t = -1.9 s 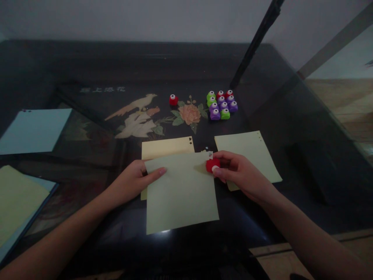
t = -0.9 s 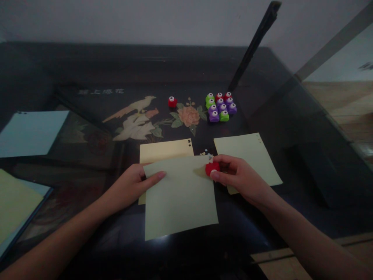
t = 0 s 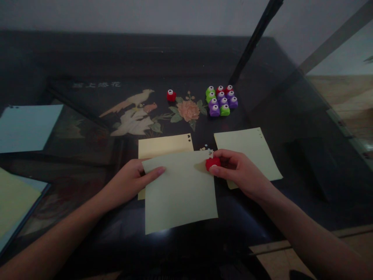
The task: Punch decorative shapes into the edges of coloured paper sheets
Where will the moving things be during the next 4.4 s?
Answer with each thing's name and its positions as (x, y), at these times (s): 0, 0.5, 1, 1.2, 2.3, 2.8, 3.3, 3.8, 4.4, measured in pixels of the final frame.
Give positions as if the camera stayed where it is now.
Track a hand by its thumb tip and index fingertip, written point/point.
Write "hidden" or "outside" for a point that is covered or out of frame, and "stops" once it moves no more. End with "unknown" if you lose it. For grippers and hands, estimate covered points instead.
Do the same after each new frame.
pale green paper sheet: (180, 188) (180, 189) (180, 188) (180, 188) (181, 185) (182, 181) (186, 179) (185, 179) (183, 178)
red craft punch: (213, 164) (213, 163) (212, 163) (213, 164) (213, 161) (214, 157) (214, 155) stops
left hand: (165, 170)/(164, 180) (165, 170)/(165, 180) (165, 170)/(164, 181) (165, 170)/(164, 181) (165, 168)/(165, 178) (167, 172)/(167, 176) (166, 173)/(164, 179) (166, 168)/(162, 177) (165, 166)/(162, 173)
right hand: (207, 169)/(207, 163) (207, 169)/(207, 162) (207, 169)/(207, 161) (207, 169)/(207, 162) (207, 166)/(208, 160) (209, 162)/(209, 155) (209, 159)/(209, 154) (209, 159)/(209, 150) (212, 160)/(210, 150)

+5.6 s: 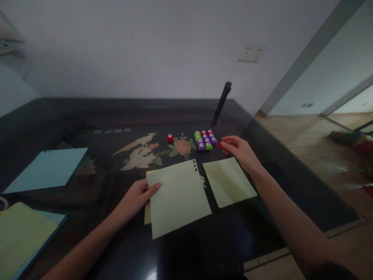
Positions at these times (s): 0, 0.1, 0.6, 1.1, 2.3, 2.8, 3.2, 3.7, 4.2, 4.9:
pale green paper sheet: (177, 195) (176, 196) (177, 198) (177, 196) (203, 185) (230, 178) (231, 180) stops
left hand: (165, 184)/(160, 193) (164, 184)/(160, 192) (164, 186)/(161, 191) (163, 186)/(162, 190) (179, 167)/(177, 169) (207, 162)/(209, 159) (206, 165)/(209, 159) (206, 166)/(208, 161) (166, 161)/(167, 162) (148, 179)/(146, 170)
right hand: (219, 144)/(220, 142) (217, 142)/(219, 142) (213, 143)/(218, 143) (216, 140)/(221, 144) (222, 178)/(222, 174) (245, 172)/(242, 166) (245, 174)/(242, 169) (243, 175)/(241, 172) (240, 170)/(240, 169) (187, 169)/(188, 164)

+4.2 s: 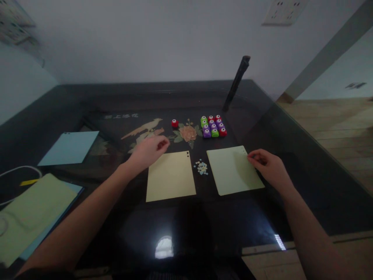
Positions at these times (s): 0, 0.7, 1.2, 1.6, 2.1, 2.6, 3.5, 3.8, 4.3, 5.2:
red craft punch: (175, 124) (175, 124) (175, 124) (175, 124) (175, 124) (174, 124) (215, 154) (210, 162) stops
yellow paper sheet: (170, 175) (170, 175) (172, 176) (167, 174) (162, 165) (163, 162) (179, 178) (180, 182) stops
left hand: (167, 145)/(169, 147) (152, 162)/(151, 153) (155, 167)/(151, 158) (153, 164)/(150, 161) (149, 157)/(154, 154) (148, 156)/(153, 153) (163, 168)/(167, 163) stops
right hand: (248, 159)/(248, 159) (190, 155)/(191, 151) (188, 163)/(189, 153) (187, 159)/(189, 154) (183, 136)/(183, 134) (178, 127)/(174, 123) (212, 162)/(214, 150) (210, 163)/(209, 154) (210, 162)/(207, 159) (207, 165)/(207, 160)

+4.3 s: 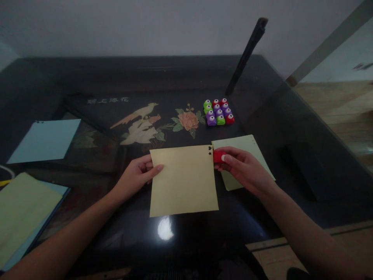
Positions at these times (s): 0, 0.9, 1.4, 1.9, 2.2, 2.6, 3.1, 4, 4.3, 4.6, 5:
red craft punch: (220, 157) (220, 158) (218, 160) (213, 162) stops
left hand: (165, 167)/(168, 160) (165, 167)/(168, 159) (165, 167)/(169, 161) (168, 168)/(170, 163) (169, 169)/(170, 163) (169, 168)/(170, 166) (168, 169)/(169, 166) (169, 170)/(170, 165) (169, 169)/(168, 168) stops
right hand: (220, 156)/(215, 152) (218, 160)/(216, 153) (214, 162)/(213, 156) (210, 166)/(208, 156) (209, 166)/(207, 157) (209, 165)/(207, 160) stops

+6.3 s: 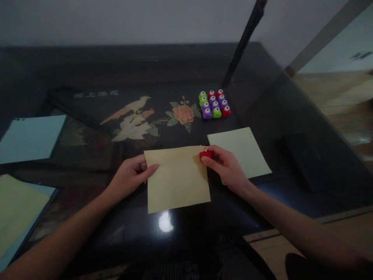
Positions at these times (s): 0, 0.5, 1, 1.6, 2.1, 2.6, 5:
yellow paper sheet: (177, 177) (176, 176) (175, 175) (175, 175) (175, 176) (175, 176) (201, 249)
left hand: (159, 166)/(158, 167) (161, 165)/(162, 164) (160, 164)/(162, 160) (159, 162)/(162, 158) (159, 162)/(161, 160) (159, 163)/(162, 160) outside/(237, 240)

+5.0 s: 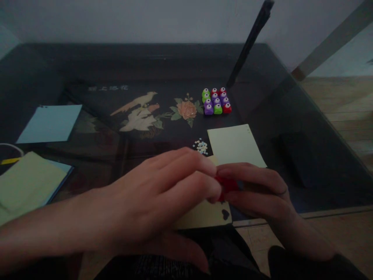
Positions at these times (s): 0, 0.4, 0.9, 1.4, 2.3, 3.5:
red craft punch: hidden (220, 185) (222, 184) (220, 186) (218, 190) (219, 196)
yellow paper sheet: (189, 204) (184, 185) (185, 176) (184, 177) (180, 183) (172, 201)
left hand: (215, 235)/(218, 199) (189, 220)/(207, 208) (208, 216)/(213, 211) (211, 211)/(203, 200) (198, 192)/(202, 200) (211, 173)/(197, 198)

